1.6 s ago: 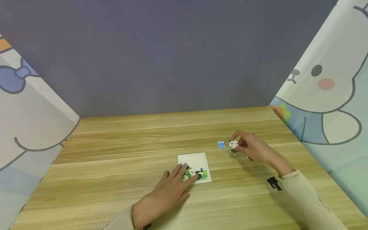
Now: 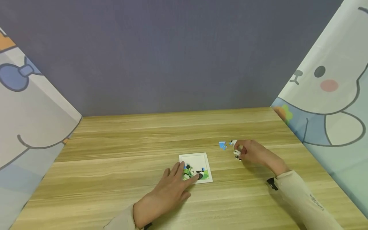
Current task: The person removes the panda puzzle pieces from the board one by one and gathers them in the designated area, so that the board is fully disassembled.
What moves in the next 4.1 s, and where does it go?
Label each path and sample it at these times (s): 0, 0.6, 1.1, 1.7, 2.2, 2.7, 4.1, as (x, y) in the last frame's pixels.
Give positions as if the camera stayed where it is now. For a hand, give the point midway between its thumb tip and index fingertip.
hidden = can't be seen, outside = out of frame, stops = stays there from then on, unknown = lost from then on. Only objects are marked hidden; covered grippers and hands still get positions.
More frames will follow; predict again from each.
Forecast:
blue, green and black edge puzzle piece: (187, 167) (187, 167) (187, 167) (186, 167) (187, 167) (186, 167) (225, 155)
left hand: (195, 189) (195, 188) (193, 189) (192, 189) (188, 190) stops
right hand: (239, 156) (231, 154) (199, 161) (188, 171) (189, 171) (189, 170) (227, 155)

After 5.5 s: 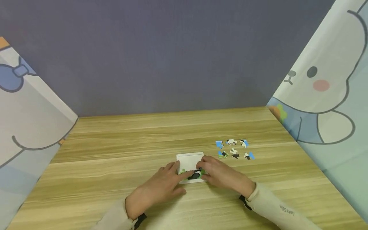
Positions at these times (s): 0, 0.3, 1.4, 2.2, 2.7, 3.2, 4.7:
green corner puzzle piece with blue tip: (202, 172) (202, 172) (201, 170) (235, 163) (248, 164) (254, 167) hidden
right hand: (200, 178) (199, 177) (202, 174) (238, 165) (251, 164) (256, 168) (237, 162)

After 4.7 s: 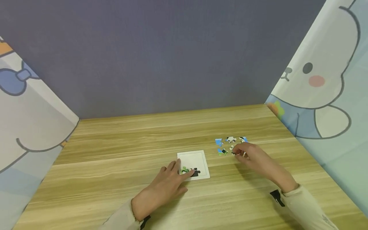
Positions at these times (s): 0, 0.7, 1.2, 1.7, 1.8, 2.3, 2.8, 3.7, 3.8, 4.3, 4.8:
mostly black edge puzzle piece: (195, 172) (195, 172) (193, 172) (193, 173) (193, 172) (193, 172) (193, 172) (199, 166) (203, 165) (223, 155) (235, 163)
left hand: (191, 185) (191, 184) (186, 182) (184, 182) stops
right hand: (237, 158) (195, 172) (195, 175) (194, 175) (194, 175) (193, 175) (193, 175) (200, 170) (204, 168) (226, 159) (237, 165)

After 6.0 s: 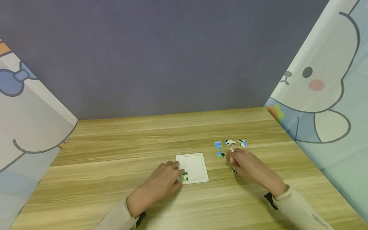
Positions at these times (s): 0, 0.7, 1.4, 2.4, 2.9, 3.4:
right hand: (233, 165) (186, 177) (185, 178) (184, 177) stops

